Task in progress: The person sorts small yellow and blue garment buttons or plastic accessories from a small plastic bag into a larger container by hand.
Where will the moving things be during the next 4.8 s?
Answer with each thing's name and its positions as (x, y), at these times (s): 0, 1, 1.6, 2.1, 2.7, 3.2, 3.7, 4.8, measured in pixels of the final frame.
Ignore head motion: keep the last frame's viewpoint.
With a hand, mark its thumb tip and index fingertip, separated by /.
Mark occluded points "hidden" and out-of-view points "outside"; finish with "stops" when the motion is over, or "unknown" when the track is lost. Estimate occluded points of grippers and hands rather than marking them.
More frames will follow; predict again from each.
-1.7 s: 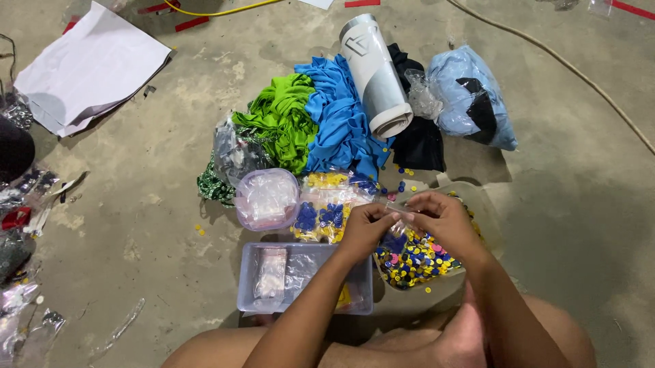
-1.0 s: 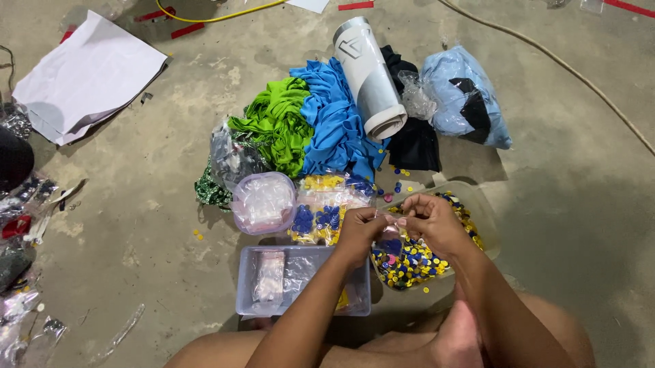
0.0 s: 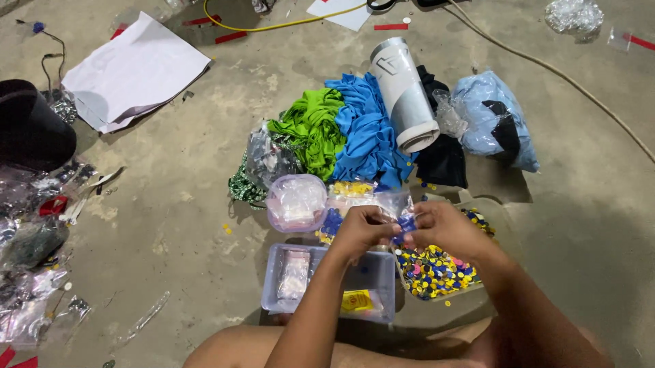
small clear packet of blue buttons: (401, 225) (356, 223) stops
small clear plastic bag: hidden hidden hidden (424, 229) (421, 230) (416, 232) (415, 242) (413, 237)
left hand: (400, 229)/(389, 227) (337, 195)/(333, 192) (346, 195)/(344, 192) (424, 213)/(425, 216) (422, 221)/(420, 227) (427, 238)/(412, 235) (420, 255)/(419, 246) (413, 237)/(411, 239)
right hand: (406, 238)/(405, 216) (359, 258)/(354, 253) (363, 265)/(366, 268) (433, 242)/(434, 239) (430, 229)/(422, 228) (426, 237)/(422, 231) (426, 238)/(421, 241) (424, 233)/(424, 238)

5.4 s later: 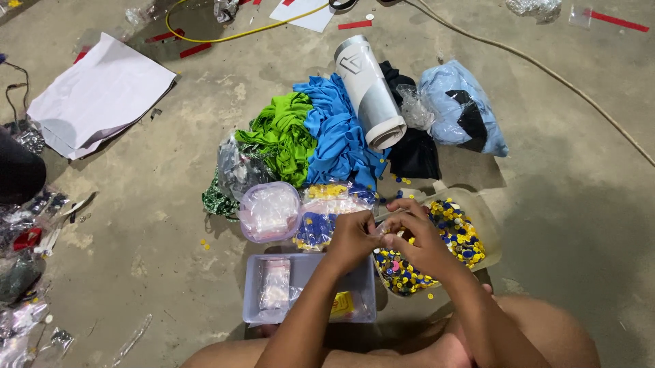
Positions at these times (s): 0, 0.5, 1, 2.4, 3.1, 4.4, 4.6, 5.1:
small clear plastic bag: (378, 232) (383, 240) (385, 239) (368, 220) stops
left hand: (389, 240)/(372, 235) (395, 255)/(397, 231) (397, 254)/(396, 230) (389, 228)/(375, 201) stops
right hand: (385, 234)/(386, 231) (392, 231)/(388, 241) (390, 233)/(384, 230) (426, 225)/(424, 211) (433, 236)/(428, 231) (423, 234)/(404, 228) (428, 225)/(421, 219) (397, 251)/(395, 239)

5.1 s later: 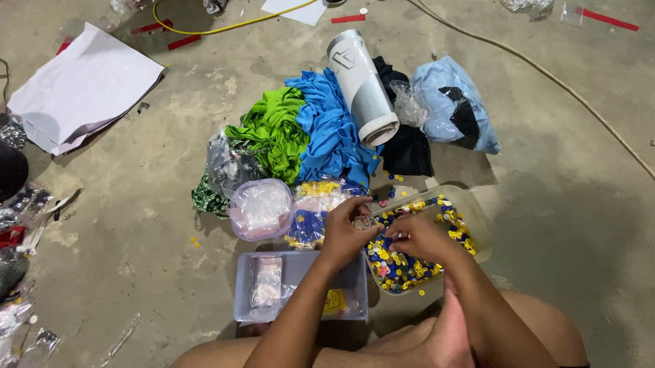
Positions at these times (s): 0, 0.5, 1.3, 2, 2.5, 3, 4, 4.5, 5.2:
small clear plastic bag: (363, 220) (362, 219) (360, 219) (361, 219) (361, 219) (361, 219) (365, 219) (363, 220) (387, 235)
left hand: (381, 227)/(372, 199) (380, 226)/(371, 199) (378, 225)/(369, 198) (379, 225)/(371, 199) (378, 224)/(370, 198) (378, 226)/(371, 199) (382, 226)/(374, 200) (380, 228)/(374, 202) (394, 243)/(394, 208)
right hand: (390, 249)/(388, 237) (386, 245)/(382, 237) (393, 228)/(390, 226) (396, 239)/(390, 233) (413, 217)/(406, 213) (396, 231)/(398, 228) (385, 225)/(383, 217) (391, 214)/(386, 213) (400, 232)/(402, 235)

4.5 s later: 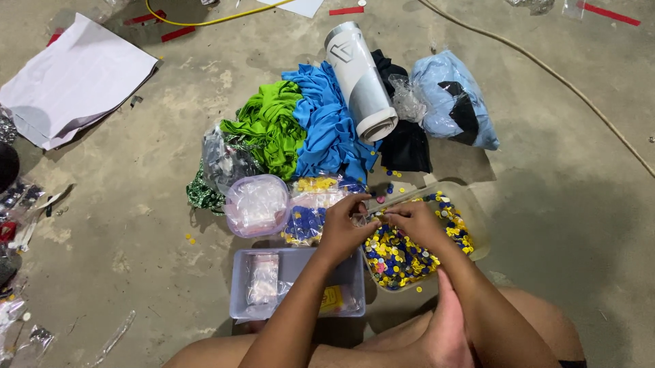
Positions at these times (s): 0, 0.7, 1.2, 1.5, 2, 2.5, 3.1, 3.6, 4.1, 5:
small clear plastic bag: (360, 217) (384, 233) (384, 235) (382, 233) (382, 232) (384, 231) (390, 232) (390, 230) (386, 227) (378, 224)
handful of blue buttons: hidden hidden hidden hidden hidden (425, 212) (413, 221) (401, 226) hidden hidden
left hand: (377, 225)/(371, 199) (391, 241)/(392, 205) (390, 243)/(394, 205) (390, 241)/(393, 206) (396, 249)/(397, 226) (402, 245)/(395, 216) (408, 243)/(399, 217) (408, 238)/(394, 216) (400, 233)/(390, 214) (390, 230)/(389, 207)
right hand: (388, 211)/(384, 209) (398, 230)/(399, 233) (391, 232)/(383, 231) (391, 239)/(380, 240) (392, 222)/(381, 230) (430, 201)/(418, 201) (422, 204)/(403, 213) (420, 205)/(399, 215) (440, 223)/(392, 195) (376, 229)/(380, 235)

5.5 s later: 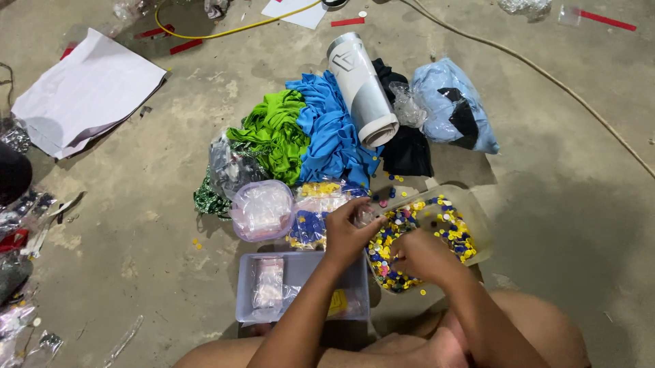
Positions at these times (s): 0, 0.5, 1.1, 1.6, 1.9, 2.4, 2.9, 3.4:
small clear plastic bag: (365, 216) (364, 216) (389, 235) (369, 221) (361, 214) stops
left hand: (385, 220)/(370, 201) (384, 220)/(371, 201) (408, 250)/(397, 219) (393, 229)/(378, 204) (380, 215)/(368, 198) stops
right hand: (395, 266)/(391, 257) (393, 272)/(395, 266) (415, 229)/(413, 221) (421, 235)/(421, 230) (404, 243)/(400, 232) (424, 218)/(425, 204) (393, 222)/(408, 225) (405, 215)/(404, 210)

